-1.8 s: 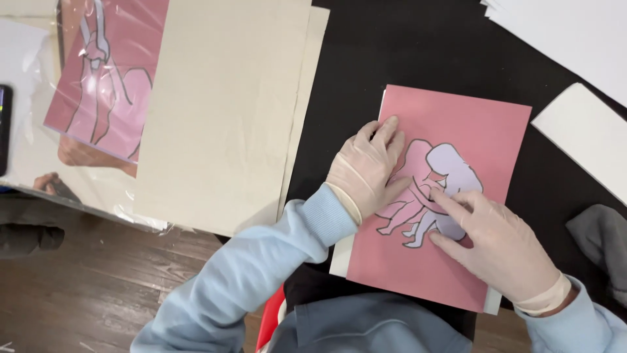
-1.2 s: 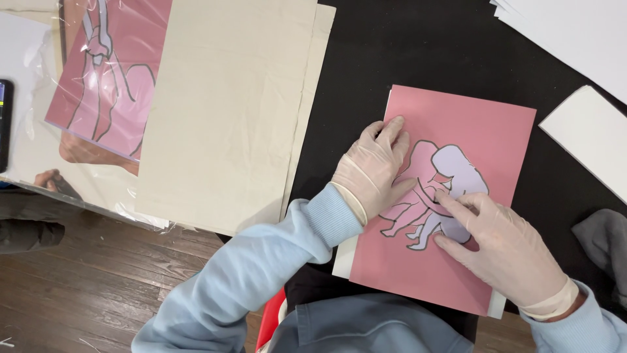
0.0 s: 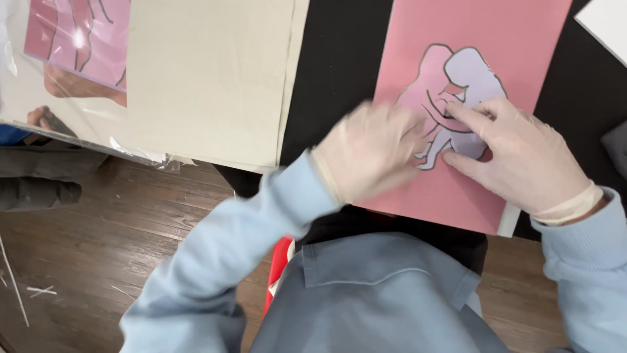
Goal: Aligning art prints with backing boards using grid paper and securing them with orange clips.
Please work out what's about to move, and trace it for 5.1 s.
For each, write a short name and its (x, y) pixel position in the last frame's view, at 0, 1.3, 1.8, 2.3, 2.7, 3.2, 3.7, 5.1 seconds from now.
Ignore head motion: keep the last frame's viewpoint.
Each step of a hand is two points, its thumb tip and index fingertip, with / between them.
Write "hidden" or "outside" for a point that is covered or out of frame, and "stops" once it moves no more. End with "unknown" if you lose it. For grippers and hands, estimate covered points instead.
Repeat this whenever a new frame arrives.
left hand: (408, 167)/(416, 133) (377, 206)/(386, 186) (391, 211)/(399, 174) (385, 211)/(396, 174) (381, 212)/(395, 173) (383, 211)/(395, 173) (366, 212)/(396, 174) (407, 166)/(420, 153)
right hand: (449, 159)/(450, 108) (447, 154)/(450, 103) (452, 162)/(463, 131) (474, 231)/(473, 199) (475, 229)/(474, 201) (478, 227)/(475, 202) (487, 234)/(475, 201) (480, 207)/(478, 179)

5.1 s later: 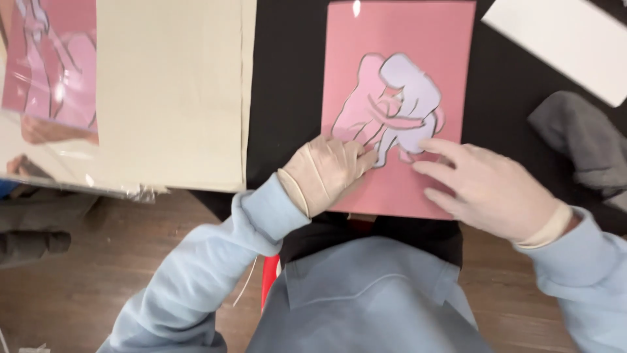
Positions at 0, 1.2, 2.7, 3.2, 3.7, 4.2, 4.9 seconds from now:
pink art print of two embracing figures: (394, 107) (384, 131) (385, 124) (389, 114) (384, 118) (381, 111) (383, 113)
left hand: (359, 166)/(370, 153) (374, 125)/(361, 72) (334, 61)/(308, 29) (331, 51)/(316, 32) (349, 230)/(356, 184) (334, 217)/(348, 173) (328, 216)/(346, 173)
right hand: (429, 194)/(422, 168) (417, 188)/(405, 137) (409, 181)/(400, 129) (412, 175)/(405, 124) (412, 170)/(405, 123) (433, 208)/(428, 193) (431, 220)/(427, 204)

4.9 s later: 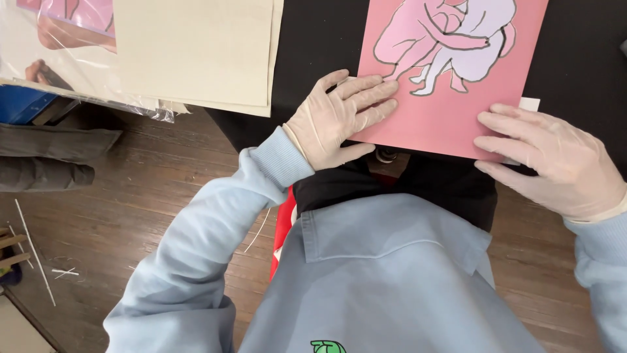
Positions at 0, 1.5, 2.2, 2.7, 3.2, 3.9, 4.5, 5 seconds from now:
left hand: (368, 150)/(395, 99) (367, 151)/(398, 102) (366, 152)/(398, 103) (366, 151)/(398, 104) (367, 151)/(398, 104) (361, 158)/(399, 103) (380, 138)/(395, 104) (393, 107)/(402, 96)
right hand: (484, 160)/(486, 139) (487, 164)/(487, 142) (487, 165)/(487, 141) (487, 165)/(488, 141) (490, 167)/(487, 140) (487, 166)/(487, 140) (492, 178)/(488, 139) (489, 170)/(488, 142)

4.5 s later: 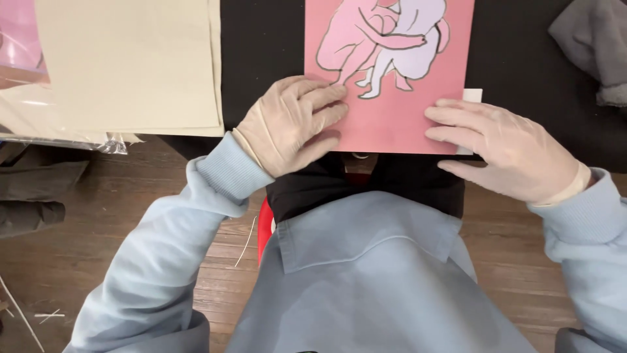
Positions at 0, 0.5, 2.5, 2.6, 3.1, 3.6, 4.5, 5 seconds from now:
pink art print of two embracing figures: (388, 26) (389, 24) (407, 33) (406, 31) (402, 29) (403, 31) stops
white card strip: hidden hidden (528, 128) (470, 146) (381, 126) stops
left hand: (332, 142)/(340, 107) (340, 109)/(347, 97) (375, 69)/(382, 56) (373, 71)/(383, 54) (375, 67)/(368, 59) (375, 105)/(373, 52) (378, 116)/(390, 46) (379, 115)/(393, 48)
right hand: (446, 166)/(435, 129) (440, 159)/(434, 133) (580, 174)/(572, 111) (513, 184)/(502, 129) (424, 162)/(410, 116) (419, 167)/(406, 120) (426, 167)/(414, 120) (432, 169)/(416, 115)

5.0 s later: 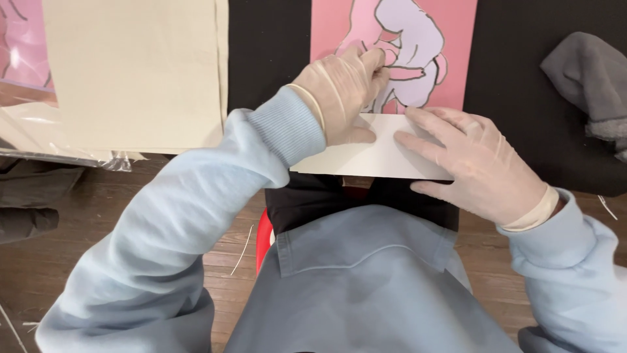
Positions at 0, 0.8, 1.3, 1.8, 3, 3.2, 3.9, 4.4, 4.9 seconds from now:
pink art print of two embracing figures: (392, 58) (394, 56) (394, 56) (393, 48) (380, 49) stops
white card strip: (372, 145) (386, 143) (383, 142) (381, 145) (379, 149) (372, 151) (375, 172) (378, 144) (378, 142)
orange spring clamp: hidden hidden hidden hidden hidden outside outside (557, 62) (521, 82)
left hand: (367, 134)/(380, 71) (371, 133)/(384, 63) (372, 132)/(383, 64) (372, 129)/(382, 66) (369, 177)/(380, 132) (360, 186)/(365, 147) (364, 186)/(364, 160) (369, 166)/(376, 135) (368, 153)/(377, 134)
right hand: (417, 187)/(401, 136) (444, 181)/(423, 133) (437, 186)/(422, 138) (407, 173)/(382, 141) (400, 185)/(383, 148) (396, 196)/(381, 151) outside (583, 97)/(596, 87) (555, 125)/(562, 127)

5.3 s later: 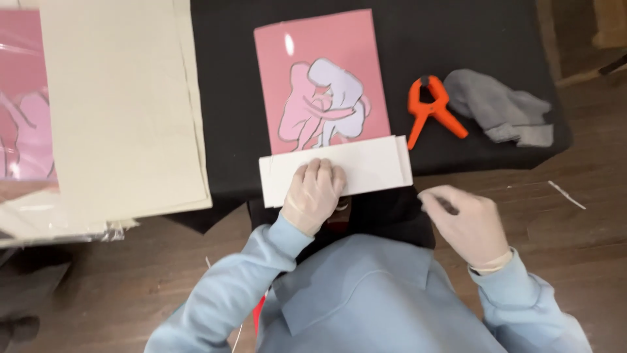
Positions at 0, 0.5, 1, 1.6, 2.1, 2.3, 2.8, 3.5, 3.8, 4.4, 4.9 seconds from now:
orange spring clamp: (429, 108) (427, 109) (447, 219) (407, 300) (430, 112) (416, 80) (418, 89) (418, 89) (418, 89) (418, 89) (453, 86)
left hand: (331, 181)/(334, 164) (330, 174)/(332, 165) (332, 175)/(337, 155) (334, 173)/(339, 156) (334, 180)/(339, 156) (329, 177)/(336, 153) (330, 178)/(338, 154) (332, 177)/(339, 152) (332, 177)/(340, 153) (338, 178)/(345, 153) (334, 175)/(345, 155)
right hand: (424, 202)/(420, 197) (408, 138)/(460, 117) (449, 227)/(424, 220) (408, 316)/(420, 287) (425, 129)/(451, 97) (416, 112)/(435, 73) (387, 178)/(377, 170) (388, 172)/(380, 168) (389, 174)/(381, 168) (412, 143)/(420, 115) (453, 113)/(466, 78)

